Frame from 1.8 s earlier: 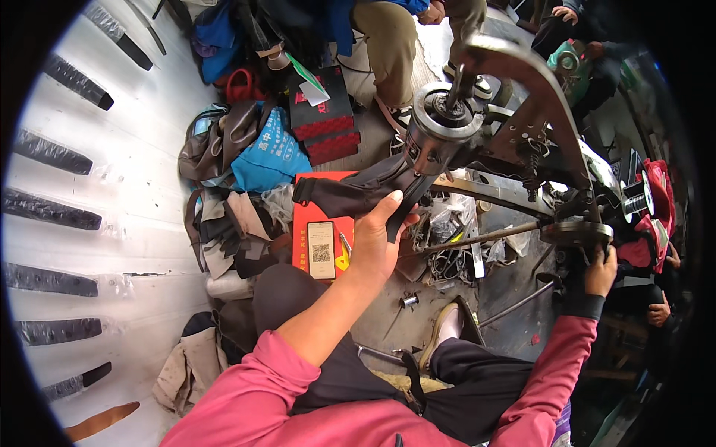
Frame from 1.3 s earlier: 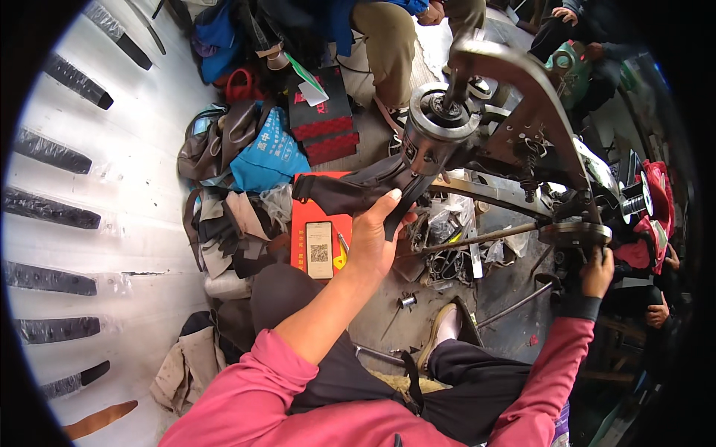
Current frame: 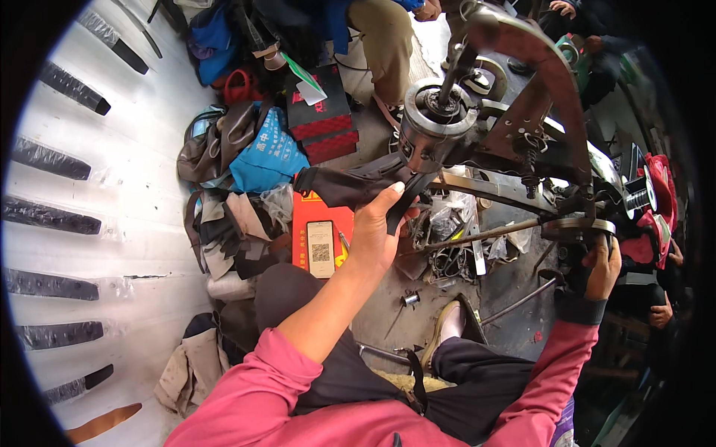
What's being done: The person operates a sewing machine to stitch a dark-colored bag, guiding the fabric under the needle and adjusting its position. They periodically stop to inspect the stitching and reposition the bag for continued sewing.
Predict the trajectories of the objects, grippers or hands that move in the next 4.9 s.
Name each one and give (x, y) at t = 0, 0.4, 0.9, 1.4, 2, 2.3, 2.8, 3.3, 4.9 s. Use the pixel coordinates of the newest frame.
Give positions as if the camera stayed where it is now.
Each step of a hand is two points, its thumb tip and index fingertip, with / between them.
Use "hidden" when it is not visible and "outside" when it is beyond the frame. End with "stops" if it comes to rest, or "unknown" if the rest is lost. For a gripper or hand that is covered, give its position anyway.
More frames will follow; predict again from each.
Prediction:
dark fabric bag: (360, 184) (361, 182) (362, 179) (362, 177) (363, 177) (361, 177) (364, 174) (366, 168) (371, 165)
left hand: (398, 188)/(403, 187) (397, 186)/(402, 185) (399, 183)/(403, 183) (401, 181)/(405, 180) (401, 179)/(406, 179) (398, 182)/(402, 183) (401, 179)/(405, 180) (400, 175)/(406, 178) (401, 173)/(407, 175)
right hand: (600, 238)/(596, 243) (581, 238)/(576, 236) (596, 238)/(591, 241) (602, 238)/(600, 234) (576, 239)/(573, 238) (598, 238)/(591, 241) (605, 238)/(598, 243) (607, 239)/(601, 243) (573, 244)/(575, 243)

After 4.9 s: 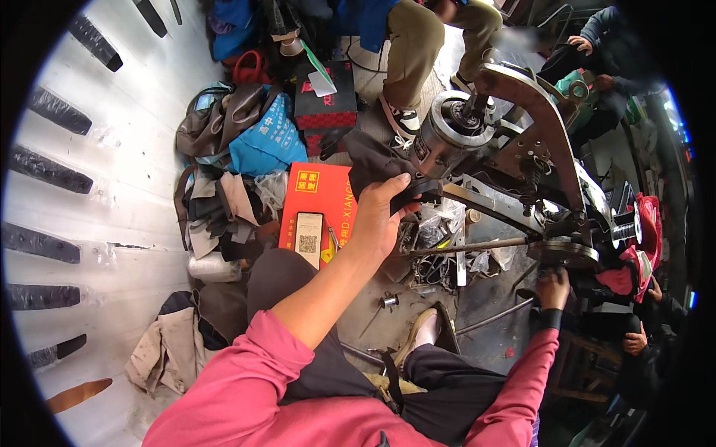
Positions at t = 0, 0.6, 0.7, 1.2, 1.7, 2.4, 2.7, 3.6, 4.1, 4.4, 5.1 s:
dark fabric bag: (376, 163) (377, 164) (377, 166) (383, 177) (382, 184) (383, 206) (384, 208) (380, 200) (381, 193) (378, 191) (376, 187)
left hand: (404, 175)/(409, 178) (406, 176)/(411, 179) (404, 176)/(412, 181) (395, 194)/(407, 199) (370, 191)/(357, 185) (376, 180)/(383, 186) (382, 185)/(388, 183) (392, 254)/(391, 269) (391, 205)/(426, 222) (390, 201)/(407, 208) (400, 200)/(406, 192)
right hand: (555, 267)/(557, 266) (543, 264)/(543, 265) (527, 260)/(527, 261) (410, 198)/(401, 197) (409, 194)/(399, 192) (399, 200)/(403, 210) (402, 201)/(401, 206) (400, 205)/(397, 206) (405, 206)/(399, 203) (404, 207)/(398, 204) (403, 212)/(400, 207)

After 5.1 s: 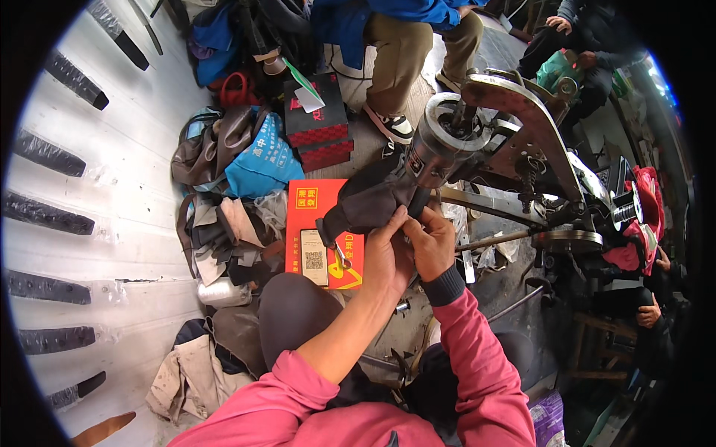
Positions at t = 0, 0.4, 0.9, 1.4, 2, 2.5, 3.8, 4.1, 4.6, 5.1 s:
left hand: (400, 210)/(405, 201) (402, 208)/(405, 202) (401, 205)/(405, 199) (399, 204)/(404, 199) (401, 205)/(405, 201) (398, 203)/(402, 201) stops
right hand: (404, 221)/(401, 215) (404, 222)/(403, 214) (403, 222)/(408, 217) (437, 199)/(452, 194) (486, 219)/(482, 212) (527, 248)/(528, 251) (584, 247)/(581, 252) (563, 248)/(557, 248) (571, 247)/(565, 245) (568, 248)/(564, 243)

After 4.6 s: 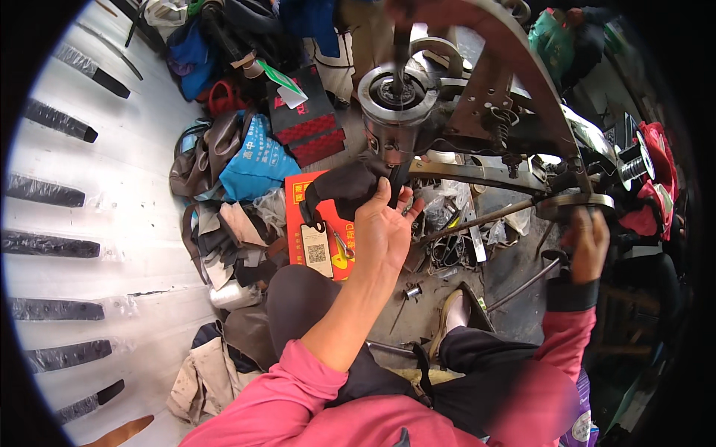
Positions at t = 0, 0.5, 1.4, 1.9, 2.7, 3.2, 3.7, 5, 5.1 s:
dark fabric bag: (354, 184) (354, 183) (354, 181) (352, 180) (355, 177) (353, 176) (353, 174) (380, 205) (378, 206)
left hand: (381, 178)/(390, 182) (381, 181)/(389, 186) (382, 178)/(394, 181) (383, 175)/(394, 180) (384, 173)/(395, 178) (386, 172)/(394, 176) (386, 173)/(395, 182) (359, 162)/(371, 182) (358, 163)/(369, 174)
right hand: (581, 214)/(575, 213) (578, 215)/(573, 211) (549, 221)/(546, 222) (564, 220)/(560, 217) (554, 223)/(554, 220) (573, 219)/(571, 218) (592, 221)/(590, 221) (407, 179)/(397, 186) (404, 180)/(395, 185)

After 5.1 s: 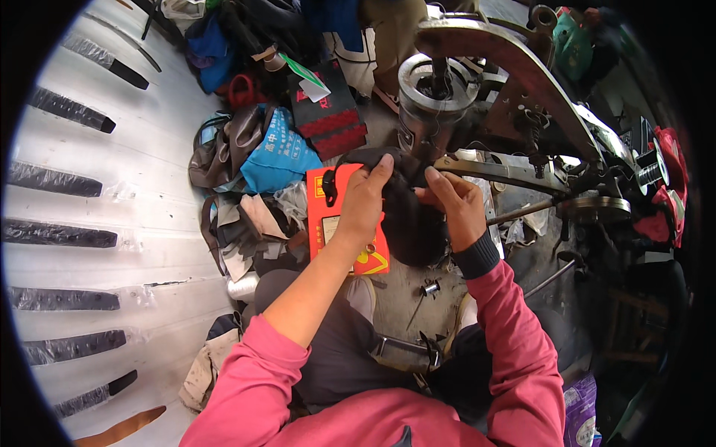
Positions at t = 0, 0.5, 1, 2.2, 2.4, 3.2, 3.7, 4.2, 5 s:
left hand: (384, 158)/(395, 169) (386, 154)/(406, 168) (404, 178)/(411, 185) (410, 181)/(413, 189) (411, 184)/(414, 189) (406, 177)/(409, 180) (406, 179)/(403, 183) (409, 172)/(405, 186) (409, 173)/(412, 175)
right hand: (430, 176)/(421, 181) (424, 183)/(425, 192) (424, 187)/(429, 196) (461, 200)/(460, 201) (553, 222)/(553, 238) (616, 221)/(615, 218) (615, 221)/(613, 222) (608, 225)/(607, 224) (610, 219)/(606, 217)

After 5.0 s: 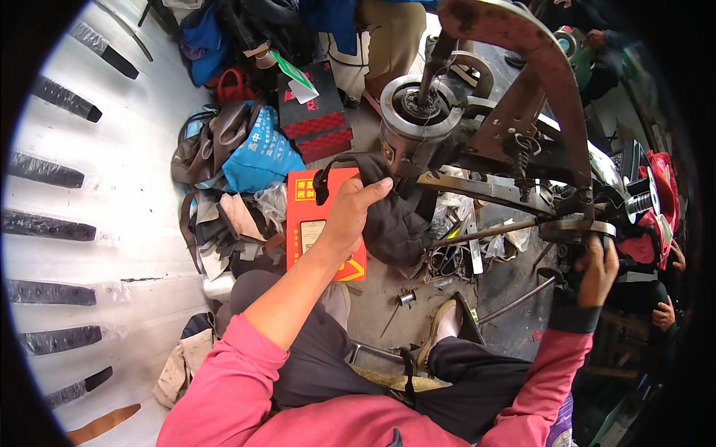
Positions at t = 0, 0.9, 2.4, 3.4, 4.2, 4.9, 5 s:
left hand: (390, 185)/(393, 187) (380, 169)/(387, 171) (385, 152)/(378, 169) (394, 150)/(404, 153) (397, 147)/(409, 144) stops
right hand: (594, 241)/(590, 238) (562, 243)/(558, 242) (584, 242)/(578, 245) (578, 239)/(573, 244) (587, 242)/(586, 248) (552, 241)/(539, 221) (523, 208)/(526, 187)

